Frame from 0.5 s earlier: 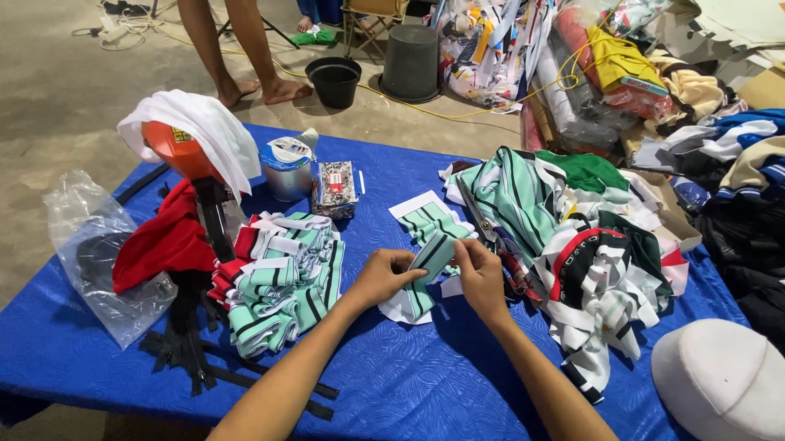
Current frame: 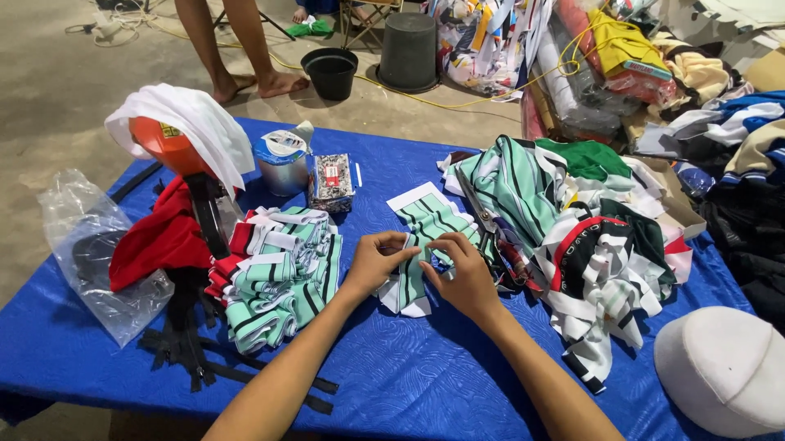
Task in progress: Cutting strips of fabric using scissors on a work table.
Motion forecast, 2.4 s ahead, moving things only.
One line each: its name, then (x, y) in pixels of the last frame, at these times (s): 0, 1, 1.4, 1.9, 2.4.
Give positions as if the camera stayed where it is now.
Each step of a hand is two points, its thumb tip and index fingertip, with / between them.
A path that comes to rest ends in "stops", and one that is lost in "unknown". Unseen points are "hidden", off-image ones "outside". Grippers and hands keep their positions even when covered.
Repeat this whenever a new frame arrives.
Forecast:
mint green fabric strip with black stripe: (415, 263) (420, 262) (429, 257) (437, 252) (440, 233)
left hand: (418, 254)/(412, 240) (427, 259)/(421, 251) (427, 268)/(426, 256) (429, 285)/(428, 273) (390, 216)/(399, 205)
right hand: (422, 262)/(428, 245) (444, 243)/(440, 247) (458, 236)/(447, 237) (469, 231)/(459, 231) (501, 223)/(488, 224)

